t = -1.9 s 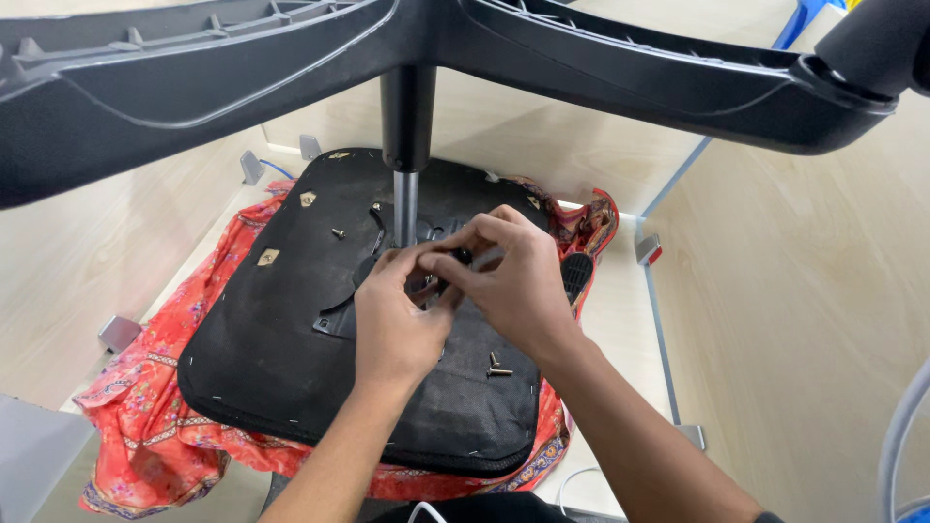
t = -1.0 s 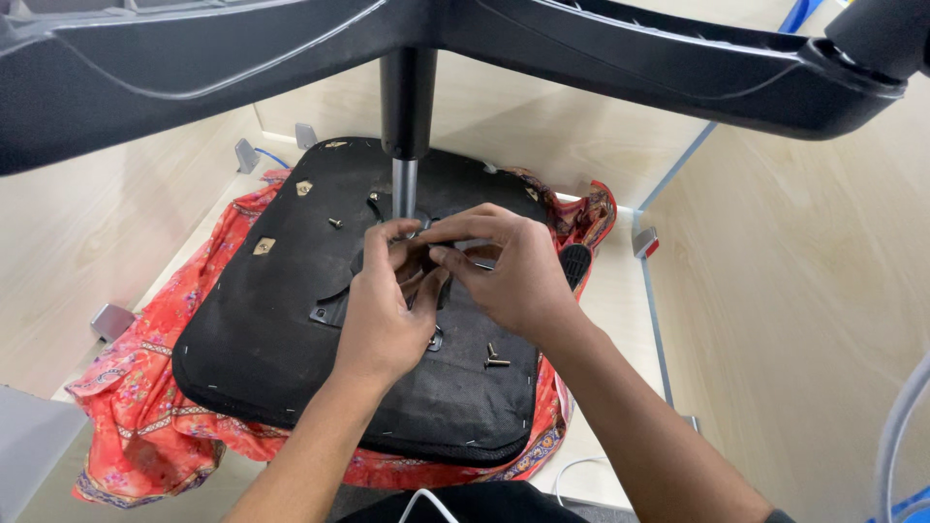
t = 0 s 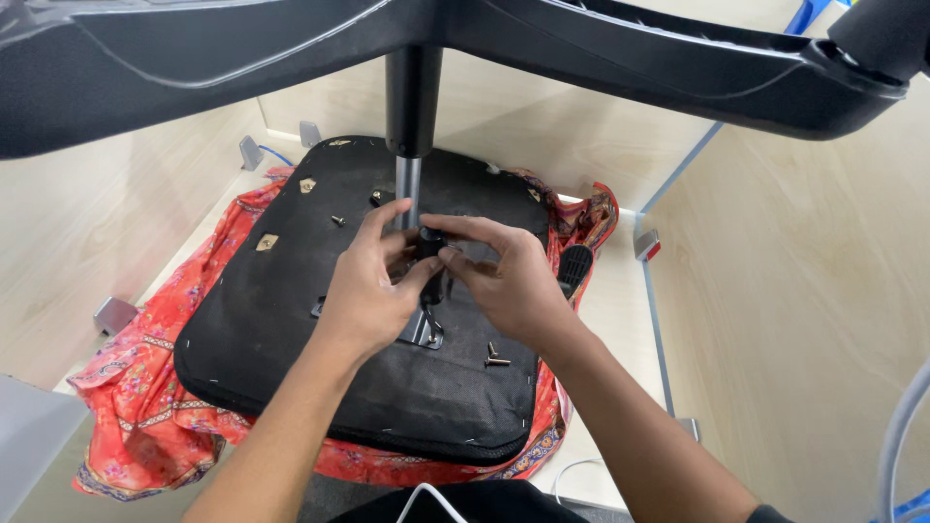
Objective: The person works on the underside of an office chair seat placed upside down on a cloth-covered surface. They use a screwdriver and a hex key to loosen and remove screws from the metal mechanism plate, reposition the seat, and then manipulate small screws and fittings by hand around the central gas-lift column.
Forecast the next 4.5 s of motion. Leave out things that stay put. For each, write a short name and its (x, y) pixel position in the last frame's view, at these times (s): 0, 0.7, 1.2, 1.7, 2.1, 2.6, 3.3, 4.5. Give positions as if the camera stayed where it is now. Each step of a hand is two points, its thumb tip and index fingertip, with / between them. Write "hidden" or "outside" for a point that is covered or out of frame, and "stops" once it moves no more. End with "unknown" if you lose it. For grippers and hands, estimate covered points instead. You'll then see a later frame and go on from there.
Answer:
left hand: (440, 261)/(412, 201) (452, 282)/(440, 241) (457, 291)/(438, 224) (448, 283)/(433, 233) (441, 281)/(414, 211) (447, 279)/(428, 227) (455, 280)/(436, 227) (456, 288)/(434, 263)
right hand: (441, 255)/(427, 224) (433, 259)/(444, 242) (426, 268)/(451, 251) (422, 269)/(434, 246) (427, 262)/(427, 243) (435, 261)/(446, 241) (435, 265)/(443, 244) (424, 279)/(440, 263)

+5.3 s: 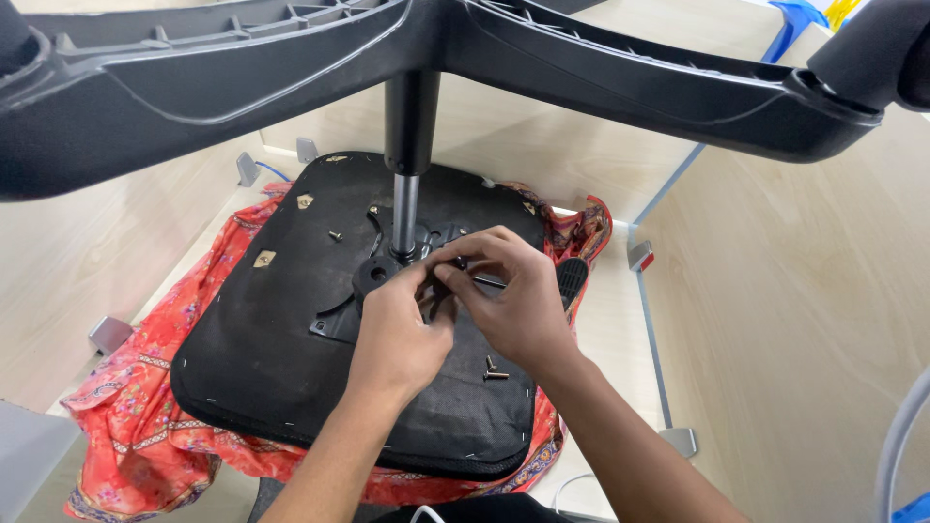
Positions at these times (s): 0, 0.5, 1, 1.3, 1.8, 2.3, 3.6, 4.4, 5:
left hand: (457, 297)/(447, 261) (450, 290)/(448, 263) (450, 298)/(442, 272) (454, 298)/(439, 264) (449, 292)/(443, 258) (457, 288)/(442, 260) (445, 300)/(415, 232) (452, 292)/(429, 249) (446, 298)/(418, 257)
right hand: (437, 275)/(438, 253) (438, 284)/(426, 261) (429, 270)/(432, 258) (423, 293)/(438, 268) (433, 282)/(430, 259) (443, 282)/(454, 262) (428, 271)/(434, 264) (430, 274)/(447, 262) (426, 289)/(422, 258)

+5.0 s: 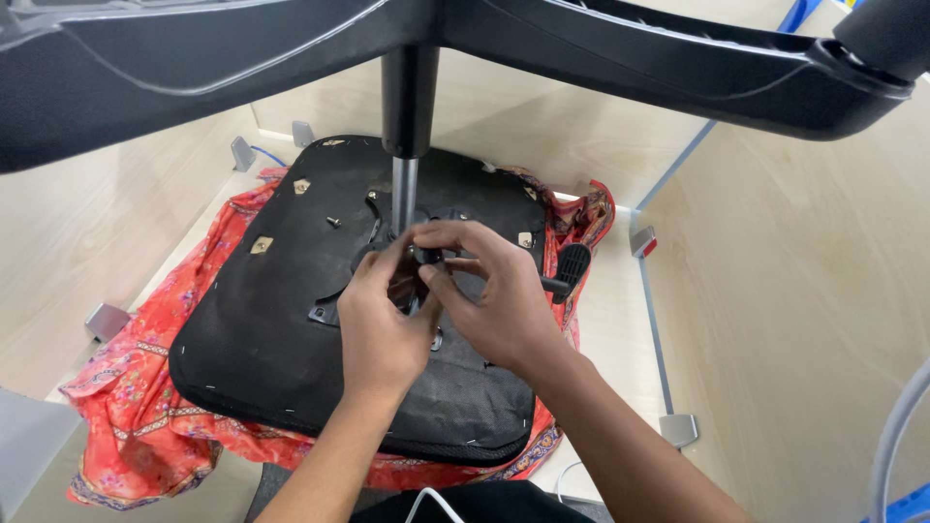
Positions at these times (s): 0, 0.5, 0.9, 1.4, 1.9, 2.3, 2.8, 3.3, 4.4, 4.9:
left hand: (444, 286)/(415, 244) (445, 285)/(425, 240) (451, 286)/(434, 231) (464, 292)/(445, 263) (450, 297)/(433, 250) (440, 299)/(421, 231) (442, 293)/(419, 231) (442, 291)/(412, 229) (453, 290)/(437, 261) (442, 282)/(426, 257)
right hand: (423, 277)/(419, 245) (435, 266)/(444, 244) (436, 270)/(442, 248) (434, 281)/(445, 256) (422, 288)/(434, 257) (415, 284)/(420, 252) (428, 276)/(437, 250) (420, 282)/(421, 251) (425, 276)/(443, 254) (423, 269)/(421, 250)

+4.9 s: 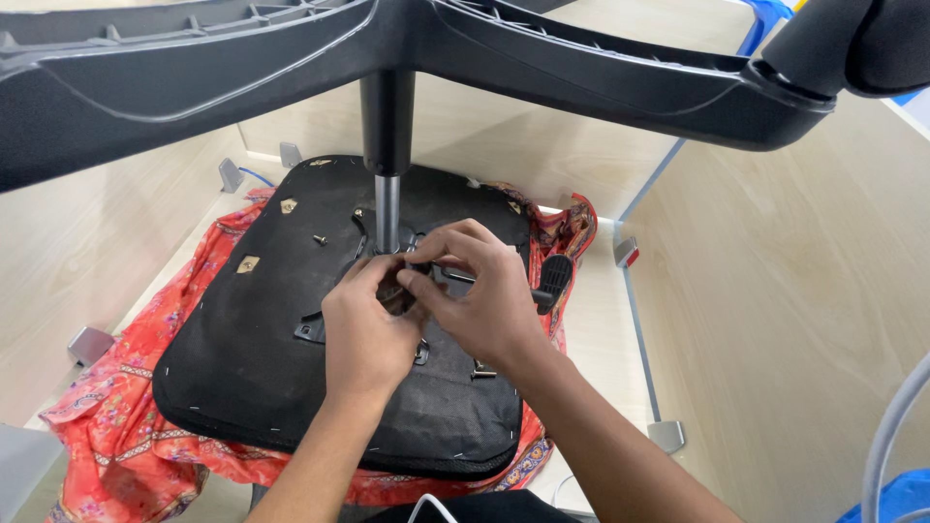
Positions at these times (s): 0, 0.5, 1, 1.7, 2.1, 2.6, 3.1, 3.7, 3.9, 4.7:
left hand: (428, 289)/(412, 265) (439, 296)/(417, 273) (440, 299)/(427, 258) (430, 287)/(412, 260) (431, 292)/(413, 266) (430, 297)/(406, 244) (440, 299)/(427, 262) (441, 297)/(416, 244) (434, 297)/(396, 226) (445, 292)/(428, 259)
right hand: (409, 277)/(407, 257) (411, 283)/(434, 258) (429, 289)/(429, 256) (403, 280)/(400, 259) (406, 270)/(410, 247) (396, 285)/(414, 260) (407, 284)/(426, 260) (414, 277)/(419, 258) (413, 276)/(414, 255) (419, 272)/(439, 265)

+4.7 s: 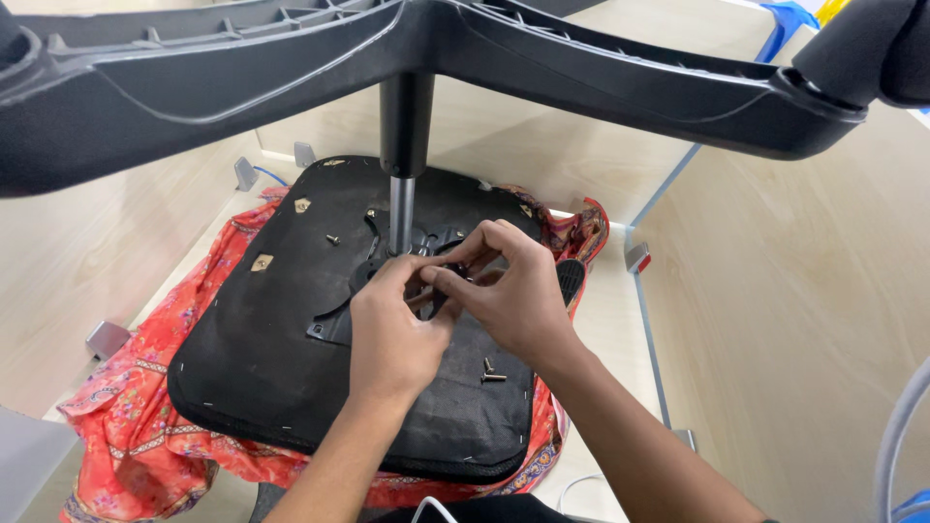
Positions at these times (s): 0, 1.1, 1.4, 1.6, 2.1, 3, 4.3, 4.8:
left hand: (461, 295)/(444, 262) (461, 284)/(435, 251) (463, 290)/(435, 257) (458, 293)/(435, 238) (461, 286)/(440, 265) stops
right hand: (434, 275)/(454, 268) (443, 280)/(440, 261) (434, 282)/(447, 266) (438, 273)/(445, 258) (435, 281)/(441, 260) (433, 276)/(451, 254) (440, 276)/(435, 254) (437, 277)/(432, 256)

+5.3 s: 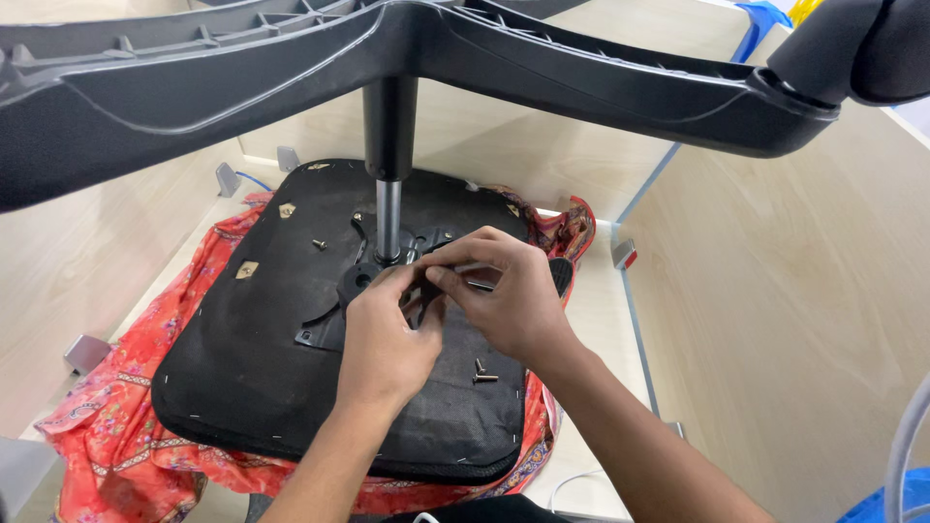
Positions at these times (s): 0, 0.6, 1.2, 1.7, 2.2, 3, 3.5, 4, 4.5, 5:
left hand: (444, 297)/(435, 263) (448, 295)/(432, 262) (444, 291)/(425, 261) (431, 298)/(403, 241) (427, 294)/(412, 242) (444, 299)/(427, 265) (440, 304)/(426, 263) (430, 296)/(417, 257) (433, 299)/(427, 263) (431, 302)/(424, 265)
right hand: (429, 276)/(424, 257) (430, 280)/(433, 256) (426, 285)/(439, 268) (414, 289)/(412, 257) (419, 286)/(411, 251) (417, 294)/(433, 269) (414, 290)/(424, 261) (410, 288)/(412, 256) (420, 276)/(418, 259) (412, 286)/(409, 253)

